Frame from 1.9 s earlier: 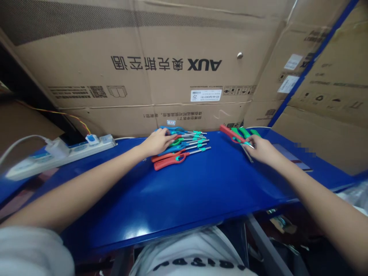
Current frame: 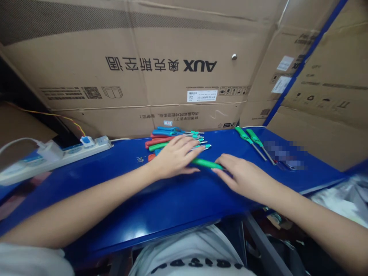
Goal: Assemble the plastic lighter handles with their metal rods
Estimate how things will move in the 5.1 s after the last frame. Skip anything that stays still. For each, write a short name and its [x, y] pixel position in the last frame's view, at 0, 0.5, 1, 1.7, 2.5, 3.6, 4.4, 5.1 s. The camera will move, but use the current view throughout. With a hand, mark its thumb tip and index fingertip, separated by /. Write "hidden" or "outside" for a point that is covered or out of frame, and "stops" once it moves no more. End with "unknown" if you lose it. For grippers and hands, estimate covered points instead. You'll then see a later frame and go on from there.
green lighter with metal rod: [207, 164] [204, 241] [204, 247] [178, 224] [171, 141] [168, 145] stops
green lighter with metal rod: [243, 135] [243, 135] [243, 135] [243, 135] [239, 135] [205, 228] [184, 164] [172, 132]
green lighter handle: [254, 136] [254, 136] [254, 136] [254, 136] [254, 136] [254, 136] [254, 136] [227, 137]
metal rod with teal igniter: [267, 153] [267, 153] [267, 153] [267, 153] [267, 153] [267, 153] [267, 153] [235, 176]
left hand: [199, 169]/[202, 150] [200, 252]/[187, 259] [195, 258]/[185, 270] [176, 242]/[176, 234] [172, 144]/[170, 139] [207, 240]/[196, 245] [179, 172]/[183, 164] [177, 139]/[176, 128]
right hand: [215, 169]/[216, 170] [213, 250]/[223, 246] [215, 258]/[225, 253] [244, 221]/[251, 235] [243, 142]/[247, 141] [210, 239]/[223, 236] [232, 159]/[230, 161] [239, 149]/[239, 147]

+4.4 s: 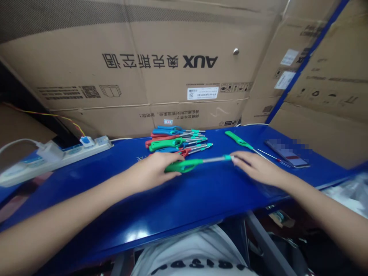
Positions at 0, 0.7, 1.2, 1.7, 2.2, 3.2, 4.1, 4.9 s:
green lighter with metal rod: [185, 165] [172, 132] [166, 134] stops
green lighter handle: [238, 140] [229, 137] [191, 196] [181, 179] [174, 178] [173, 176] [179, 172] [179, 176]
metal rod with teal igniter: [259, 154] [233, 177] [213, 194] [211, 169] hidden hidden hidden hidden
left hand: [179, 173]/[184, 164] [177, 138]/[176, 127] [197, 206]/[185, 206] [170, 189]/[176, 179] [176, 182]/[174, 169] [158, 126]/[160, 127] [178, 178]/[184, 168] [181, 181]/[183, 171]
right hand: [235, 159]/[232, 160] [241, 147]/[241, 146] [221, 199]/[232, 202] [220, 167]/[226, 172] [182, 187]/[184, 172] [184, 184]/[184, 169] [184, 178]/[184, 167] [184, 186]/[187, 171]

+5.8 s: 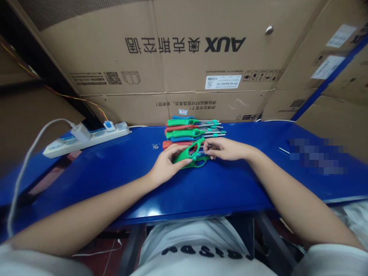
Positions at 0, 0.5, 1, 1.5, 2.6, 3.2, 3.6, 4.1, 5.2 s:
green lighter handle: [191, 156] [189, 158] [188, 157] [188, 155] [183, 161] [187, 160] [186, 159] [182, 161] [183, 166]
metal rod with teal igniter: [206, 154] [201, 151] [203, 146] [208, 145] [245, 123] [267, 136] [265, 136] [254, 127] [265, 137]
left hand: [192, 161]/[191, 148] [187, 161]/[186, 154] [185, 153]/[182, 154] [193, 150]/[190, 150] [183, 172]/[186, 155] [185, 168]/[193, 155] [186, 166]/[192, 157] [179, 170]/[185, 160] [183, 174]/[182, 166]
right hand: [205, 155]/[206, 154] [201, 151]/[199, 150] [204, 144]/[212, 150] [209, 139]/[209, 148] [242, 129]/[244, 129] [254, 130]/[259, 129] [250, 129]/[252, 126] [242, 129]/[242, 131] [198, 169]/[198, 165]

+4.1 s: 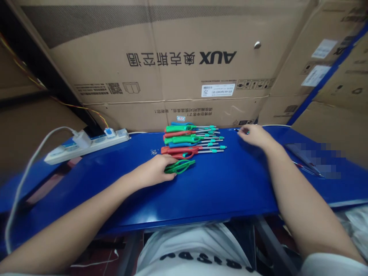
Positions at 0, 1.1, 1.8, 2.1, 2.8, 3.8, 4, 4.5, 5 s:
green lighter handle: [179, 166] [180, 172] [183, 169] [183, 169] [183, 166] [143, 136] [145, 134] [139, 138] [139, 138]
metal rod with teal igniter: [248, 132] [257, 143] stops
red lighter handle: [181, 156] [181, 156] [181, 156] [181, 156] [181, 156] [178, 157] [178, 157] [186, 168] [184, 169]
left hand: [176, 176]/[183, 165] [180, 180]/[179, 171] [181, 177]/[187, 165] [177, 175]/[183, 164] [174, 172]/[184, 165] [141, 141]/[142, 136] [149, 135]/[149, 129] [183, 174]/[185, 166] [185, 176]/[187, 167]
right hand: [238, 134]/[238, 136] [195, 174]/[195, 170] [198, 169]/[200, 165] [199, 168]/[202, 165] [198, 164]/[200, 161] [195, 153]/[194, 153] [196, 155]/[196, 156] [197, 176]/[198, 164] [196, 179]/[199, 166]

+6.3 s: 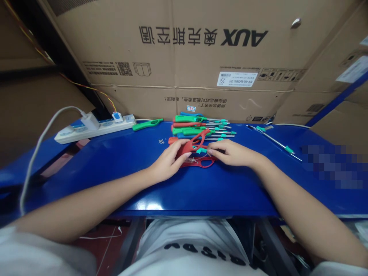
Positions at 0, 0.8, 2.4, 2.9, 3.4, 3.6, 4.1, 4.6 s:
red lighter handle: [194, 153] [194, 160] [187, 153] [196, 158] [193, 162] [188, 163] [130, 141] [135, 129]
metal rod with teal igniter: [206, 150] [205, 150] [245, 120] [258, 128] [272, 142] stops
red lighter with metal rod: [194, 145] [194, 145] [194, 145] [194, 145] [194, 145] [195, 149] [209, 151] [208, 151]
left hand: [190, 154]/[192, 143] [191, 164]/[194, 153] [184, 157]/[189, 137] [189, 162]/[198, 150] [189, 170]/[192, 158] [182, 170]/[184, 161] [125, 147]/[128, 141] [132, 137]/[129, 132]
right hand: [208, 153]/[213, 159] [207, 152]/[213, 157] [241, 118]/[242, 128] [247, 128]/[249, 124] [206, 151]/[200, 148] [212, 150]/[207, 149] [228, 154]/[225, 154] [226, 155]/[224, 154]

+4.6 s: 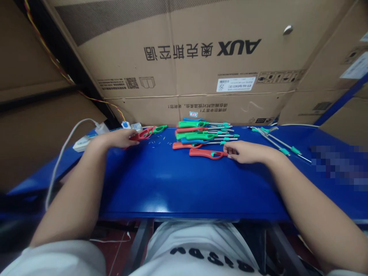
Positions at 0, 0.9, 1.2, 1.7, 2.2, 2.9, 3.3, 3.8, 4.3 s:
red lighter handle: [141, 136] [151, 123] [154, 125] [162, 132] [166, 133] [154, 131] stops
left hand: [139, 143]/[137, 139] [157, 128]/[155, 132] [162, 121]/[162, 129] [167, 127]/[172, 136] [170, 125]/[174, 135] [155, 138]/[154, 131] [156, 136]/[156, 131] [150, 128]/[154, 136] [173, 135]/[175, 137]
right hand: [230, 157]/[228, 157] [229, 157]/[227, 156] [228, 157]/[226, 156] [228, 157]/[227, 156] [227, 157]/[226, 156] [226, 158]/[227, 156] [226, 158]/[226, 156] [226, 158]/[226, 156] [222, 157]/[222, 155]

